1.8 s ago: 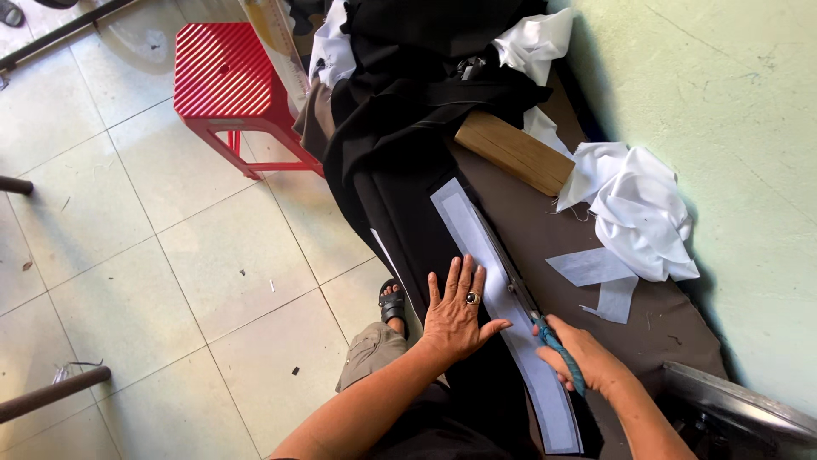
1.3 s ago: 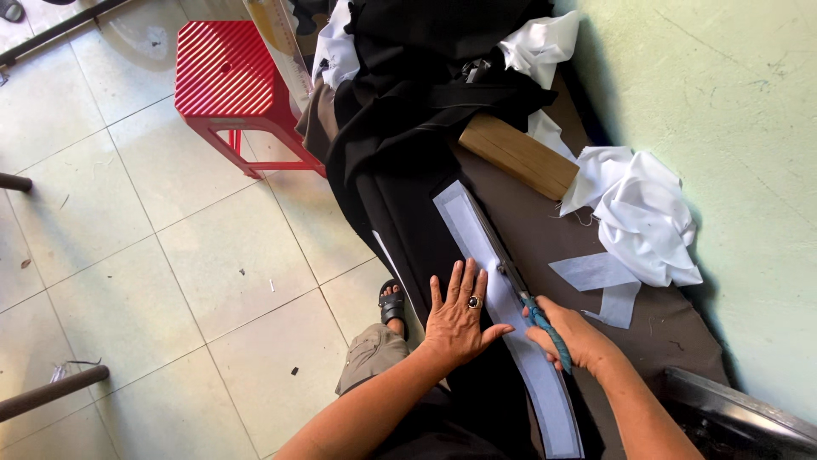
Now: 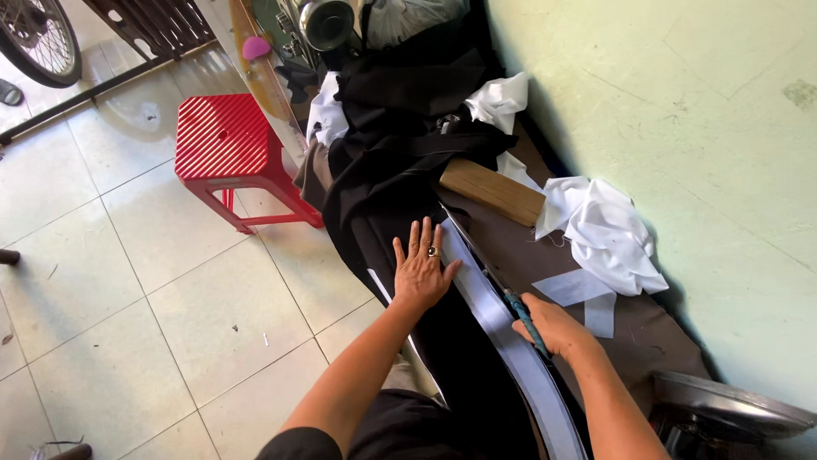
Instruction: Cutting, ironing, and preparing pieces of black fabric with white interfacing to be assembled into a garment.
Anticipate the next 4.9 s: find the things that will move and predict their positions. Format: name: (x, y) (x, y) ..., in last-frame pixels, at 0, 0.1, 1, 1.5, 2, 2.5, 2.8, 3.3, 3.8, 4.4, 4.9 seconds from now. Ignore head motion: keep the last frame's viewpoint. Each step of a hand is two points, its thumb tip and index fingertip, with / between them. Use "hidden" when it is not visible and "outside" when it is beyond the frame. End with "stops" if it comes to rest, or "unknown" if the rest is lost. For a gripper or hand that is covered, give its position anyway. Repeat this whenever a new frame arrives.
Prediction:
large scissors with blue handles: (500, 289) (497, 287) outside outside stops
black strip with white interfacing: (500, 326) (498, 327) (484, 329) (516, 339) (455, 293) (552, 229) (564, 242) stops
black strip with white interfacing: (383, 291) (383, 291) hidden hidden hidden hidden hidden (414, 327) (469, 315) (493, 348) (461, 328)
large black fabric piece: (440, 330) (440, 330) (440, 330) (440, 330) (440, 330) (440, 330) (440, 330) (461, 343) (512, 284) (522, 298) (510, 280)
left hand: (462, 263)/(439, 228) (462, 264)/(439, 228) (491, 339)/(500, 324) (596, 405)/(588, 383) (497, 306)/(488, 279) (505, 92)/(512, 79) (443, 218)/(441, 217) (391, 203)/(399, 207) (430, 241)/(420, 233) (440, 314)/(455, 296) (361, 175)/(360, 145)
right hand: (515, 321)/(524, 312) (515, 328)/(521, 311) outside (572, 427)/(592, 417) (568, 286)/(516, 247) (595, 324)/(605, 334) (528, 413)/(546, 411) outside outside outside (547, 451)/(578, 455)

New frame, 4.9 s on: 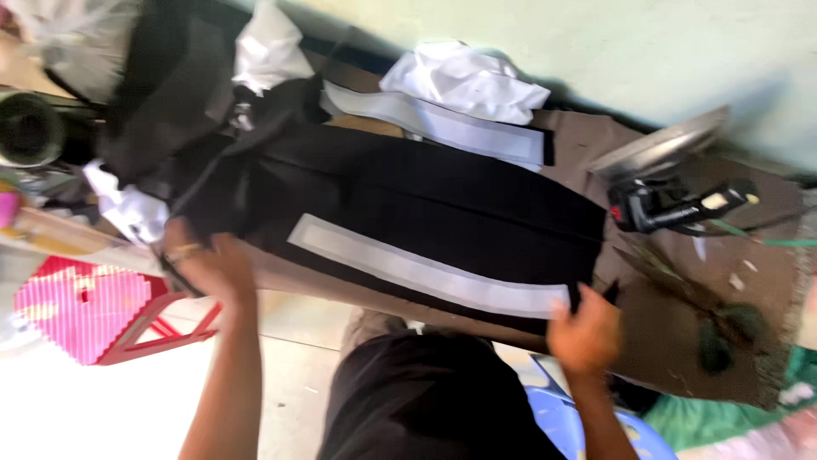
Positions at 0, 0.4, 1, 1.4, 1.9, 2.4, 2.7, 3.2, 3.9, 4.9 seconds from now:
large scissors with blue handles: (689, 298) (689, 298) (682, 289) (694, 324) (578, 391) (605, 380) (645, 339) (633, 292) (583, 295) (532, 297)
large black fabric piece: (421, 211) (422, 209) (444, 225) (443, 217) (435, 211) (434, 208) (429, 211) (446, 205) stops
left hand: (214, 243)/(181, 220) (326, 239)/(285, 217) (614, 357)/(625, 348) (578, 344)/(575, 331) (565, 331)/(561, 333) (564, 336)/(567, 331) (548, 317)/(511, 290) (558, 321)/(495, 293) (503, 306)/(456, 286) (465, 300)/(423, 277)
right hand: (559, 304)/(581, 286) (589, 334)/(631, 328) (726, 348)/(724, 296) (704, 386)/(706, 342) outside/(576, 439) (623, 448)/(609, 422) (706, 393)/(674, 363) (707, 310)/(681, 300) (639, 321)/(617, 303) (578, 324)/(572, 321)

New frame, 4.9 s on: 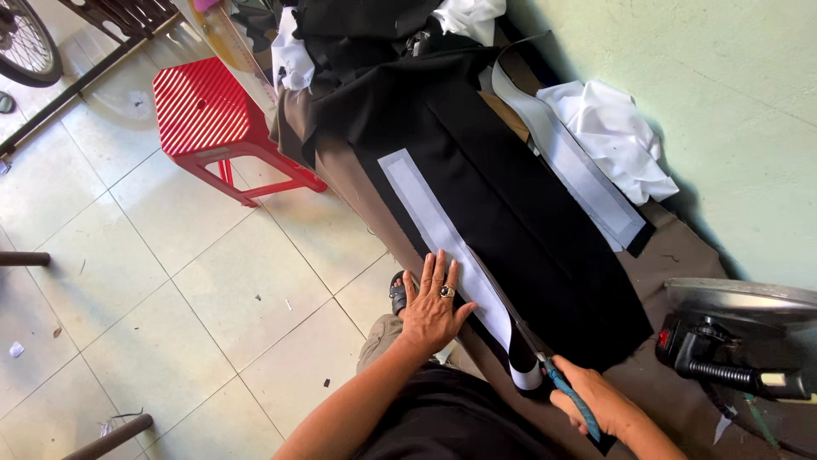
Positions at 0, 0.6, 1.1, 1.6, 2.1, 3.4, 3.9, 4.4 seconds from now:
large scissors with blue handles: (534, 345) (497, 296) (473, 261) (453, 229) (446, 220) (630, 458) (618, 437) (616, 437)
black strip with white interfacing: (460, 262) (455, 259) (449, 249) (451, 249) (447, 249) (463, 268) stops
left hand: (476, 304)/(455, 262) (431, 238)/(415, 204) (424, 233)/(410, 198) (427, 238)/(412, 201) (427, 237)/(411, 201) (551, 407)/(546, 413) (548, 401)/(536, 405) (550, 402)/(537, 407)
right hand: (558, 395)/(555, 390) (513, 351)/(519, 345) (489, 306)/(489, 302) (463, 281)/(472, 265) (450, 262)/(460, 255) outside outside outside

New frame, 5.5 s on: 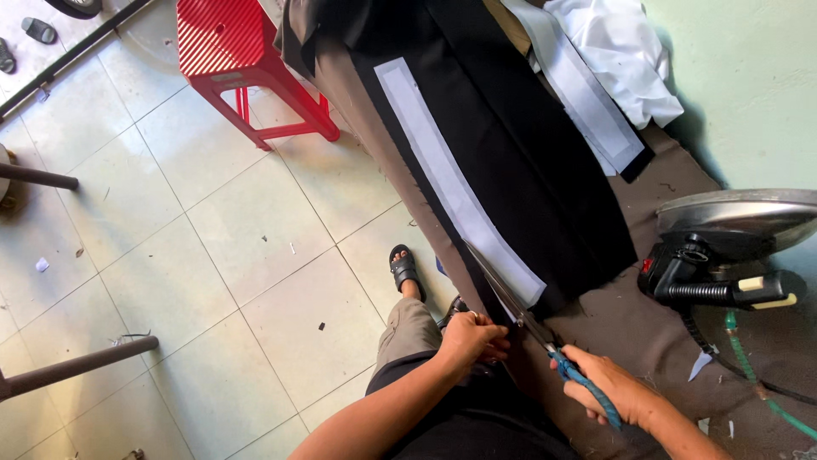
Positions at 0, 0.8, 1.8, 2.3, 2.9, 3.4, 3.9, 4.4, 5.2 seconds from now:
large scissors with blue handles: (534, 328) (477, 267) (445, 205) (431, 176) (402, 125) (384, 103) (300, 95) (295, 24) (599, 386)
black strip with white interfacing: (448, 185) (456, 193) (444, 167) (440, 164) (439, 160) (447, 174) stops
left hand: (509, 328)/(496, 334) (467, 337)/(458, 329) (406, 170)/(406, 170) (374, 116)/(380, 104) (363, 100)/(365, 78) (354, 63)/(355, 40) (346, 40)/(356, 42) (342, 31)/(351, 37) (445, 176)/(456, 167)
right hand: (570, 384)/(550, 369) (503, 325)/(489, 314) (463, 258)/(456, 254) (448, 222)/(440, 219) (415, 172)/(413, 172) (390, 154)/(389, 151) (249, 125)/(270, 126) (247, 38)/(261, 46) (549, 363)/(550, 396)

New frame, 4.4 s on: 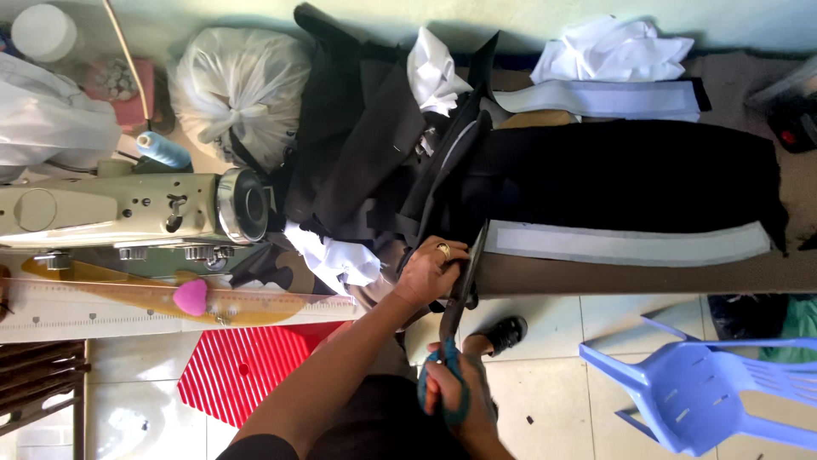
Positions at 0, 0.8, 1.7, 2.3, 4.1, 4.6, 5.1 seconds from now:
large scissors with blue handles: (456, 307) outside outside stops
black strip with white interfacing: (603, 98) (603, 98) (603, 98) (603, 98) outside outside outside
black strip with white interfacing: (625, 247) (640, 240) (773, 192) (617, 55) outside outside outside
large black fabric piece: (600, 172) (600, 172) (600, 172) (600, 172) (600, 172) (600, 172) (586, 230)
left hand: (454, 262)/(468, 256) (617, 246)/(614, 231) (663, 209)/(657, 198) (606, 169)/(599, 166) (647, 227)/(630, 198) (489, 238)/(465, 233) (445, 285)/(434, 276)
right hand: (429, 363)/(424, 351) outside (717, 226)/(709, 220) (639, 119)/(642, 95) outside outside (753, 230)/(767, 226)

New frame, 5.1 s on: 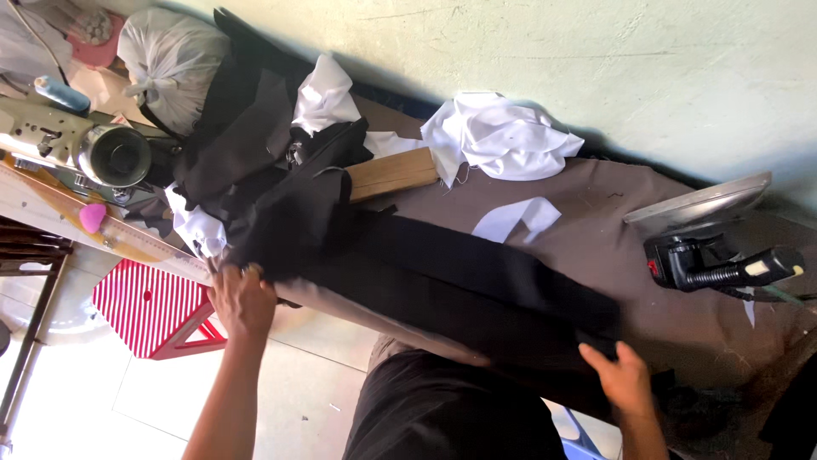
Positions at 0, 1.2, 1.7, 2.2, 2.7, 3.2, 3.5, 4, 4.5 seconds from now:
steam iron: (702, 236) (702, 236) (702, 236) (702, 236) (687, 252) (477, 301) (379, 260) (351, 266) (486, 309)
wooden block: (391, 174) (391, 174) (405, 171) (384, 156) stops
left hand: (265, 282)/(258, 271) (391, 219)/(382, 211) (382, 199)/(393, 180) (411, 256)/(408, 217) (449, 315)/(446, 279) (361, 267)/(333, 239) (313, 276)/(294, 256) (317, 329)/(312, 322) (364, 353)/(362, 354)
right hand: (585, 346)/(612, 350) (710, 389)/(743, 385) (522, 321)/(555, 293) (629, 380)/(678, 383) (680, 269)/(698, 293) (438, 303)/(482, 306) (326, 258)/(371, 257) (301, 260)/(342, 252) (454, 302)/(496, 304)

